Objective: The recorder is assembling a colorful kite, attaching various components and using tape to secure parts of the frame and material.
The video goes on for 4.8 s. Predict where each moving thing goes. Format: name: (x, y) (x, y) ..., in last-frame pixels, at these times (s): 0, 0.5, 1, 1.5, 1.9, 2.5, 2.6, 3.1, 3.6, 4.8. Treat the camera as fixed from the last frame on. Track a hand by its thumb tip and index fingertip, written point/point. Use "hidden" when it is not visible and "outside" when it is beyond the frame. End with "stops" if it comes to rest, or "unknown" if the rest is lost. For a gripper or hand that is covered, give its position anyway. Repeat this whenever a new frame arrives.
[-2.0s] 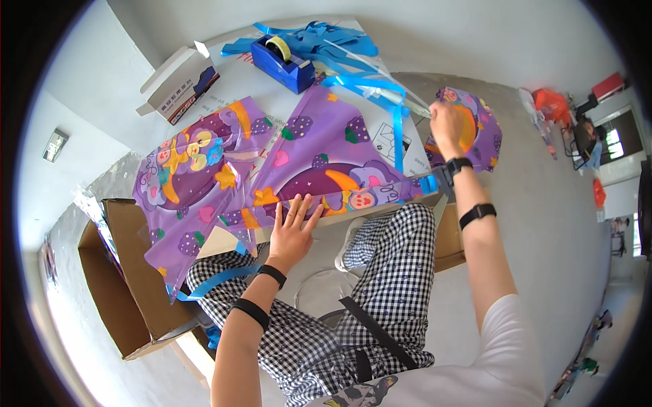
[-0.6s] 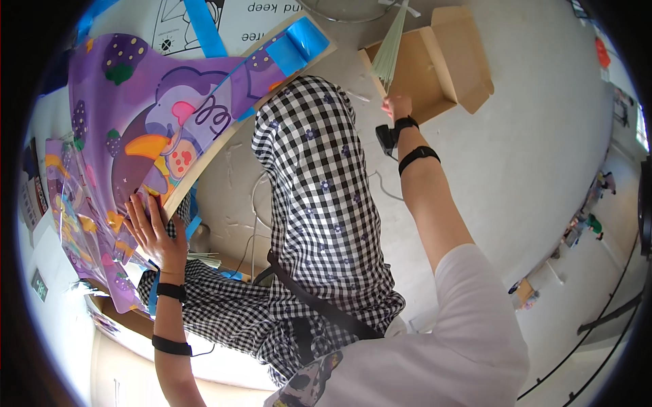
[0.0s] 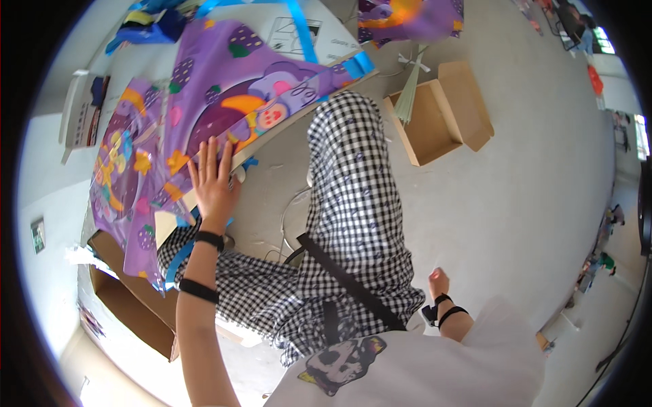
thin white kite rod: (349, 142) (269, 160) (260, 107) (249, 118) (250, 118) (239, 131) (233, 137) (229, 140) (229, 136) (224, 145)
left hand: (231, 176)/(229, 141) (237, 166)/(229, 134) (242, 167)/(231, 136) (242, 173)/(229, 144) (237, 174)/(227, 146) (235, 173)/(225, 147) (237, 172)/(224, 145) (197, 179)/(164, 174) (157, 199)/(147, 198) (164, 185)/(160, 185)
right hand: (433, 272)/(434, 274) (429, 101)/(423, 95) (413, 45)/(408, 42) (405, 49)/(397, 44) (398, 50)/(390, 46) (254, 126)/(250, 123) (241, 132)/(239, 130) (241, 129)/(243, 125) (243, 126)/(242, 122) (247, 124)/(248, 121)

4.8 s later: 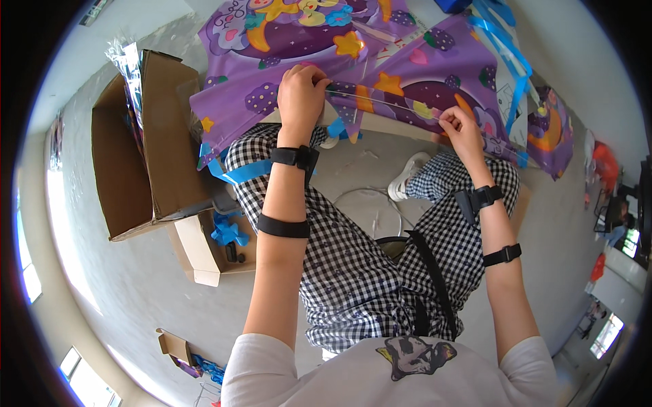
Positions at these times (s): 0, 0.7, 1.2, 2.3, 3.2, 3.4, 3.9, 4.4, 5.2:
piece of clear tape: hidden hidden hidden hidden (464, 12) (473, 47) (436, 117) stops
left hand: (326, 80)/(320, 76) (321, 73)/(322, 60) (413, 142)/(422, 114) unknown
right hand: (441, 119)/(444, 118) (439, 121)/(443, 119) (435, 122)/(438, 121) outside (457, 13)/(456, 19) (471, 60)/(471, 60) (439, 118)/(454, 119) (439, 122)/(451, 125) (437, 115)/(448, 121)

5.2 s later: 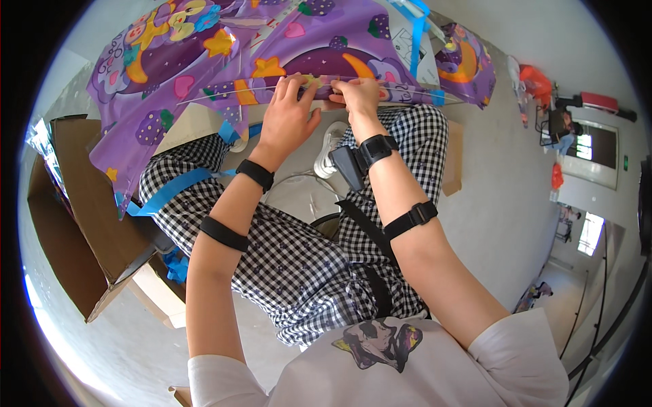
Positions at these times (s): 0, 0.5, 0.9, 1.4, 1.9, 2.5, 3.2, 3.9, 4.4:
right hand: (333, 80)/(346, 82) (333, 79)/(338, 84) (331, 80)/(337, 83) (331, 97)/(343, 103) (338, 81)/(337, 75) (348, 85)/(350, 75) (326, 9)/(315, 5) outside outside

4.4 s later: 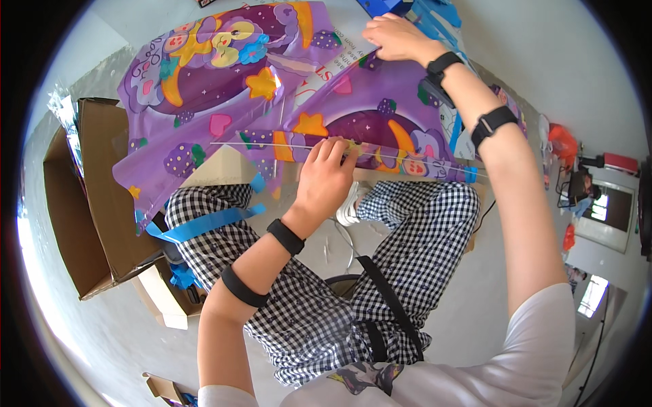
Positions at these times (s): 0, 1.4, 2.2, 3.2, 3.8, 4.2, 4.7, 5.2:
purple cartoon kite: (341, 112) (367, 125) (361, 114) stops
thin white kite rod: (354, 151) (412, 164) (428, 161) stops
blue ribbon kite tail: (456, 127) (456, 127) (456, 97) (448, 104) (450, 108) (464, 118) (476, 126) (470, 138)
left hand: (345, 167)/(356, 149) (343, 146)/(355, 136) (388, 138)/(395, 117) unknown
right hand: (382, 46)/(377, 41) (402, 141)/(402, 138) (441, 113)/(448, 115) (443, 130)/(444, 127) (440, 131)/(442, 129) (465, 112)/(453, 108) (507, 123)/(498, 115) (490, 128)/(498, 125)

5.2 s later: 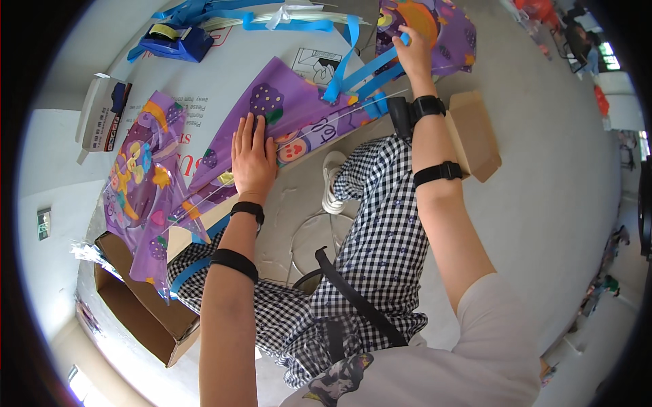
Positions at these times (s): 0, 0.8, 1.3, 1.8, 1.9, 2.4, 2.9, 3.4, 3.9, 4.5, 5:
blue ribbon kite tail: (377, 63) (363, 42) (415, 37) (381, 41) (355, 62) (340, 90) (341, 84) (359, 79) (361, 72) (359, 67) (358, 65)
right hand: (392, 36)/(401, 26) (365, 17)/(363, 18) outside (425, 22)/(437, 13) (363, 53)/(352, 40) (347, 92)/(340, 84) (334, 92)/(348, 85) (355, 72)/(367, 70) (373, 56)/(377, 48) (366, 52)/(368, 61) (366, 53)/(368, 51)

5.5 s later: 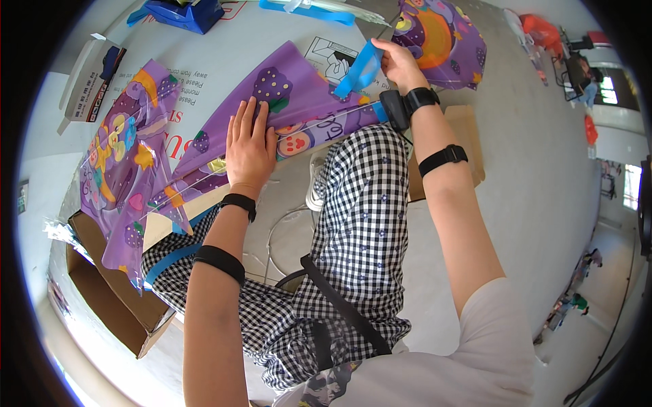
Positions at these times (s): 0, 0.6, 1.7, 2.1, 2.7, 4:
blue ribbon kite tail: (365, 61) (382, 49) (396, 38) (236, 111) (229, 141) (262, 113)
left hand: (269, 127)/(264, 102) (268, 127)/(264, 102) (270, 127)/(264, 102) (271, 124)/(261, 102) (273, 124)/(259, 100) (204, 133)/(198, 129)
right hand: (375, 37)/(375, 38) (409, 20)/(409, 15) outside (166, 139)/(163, 137) (131, 185)/(129, 183) (192, 125)/(181, 113)

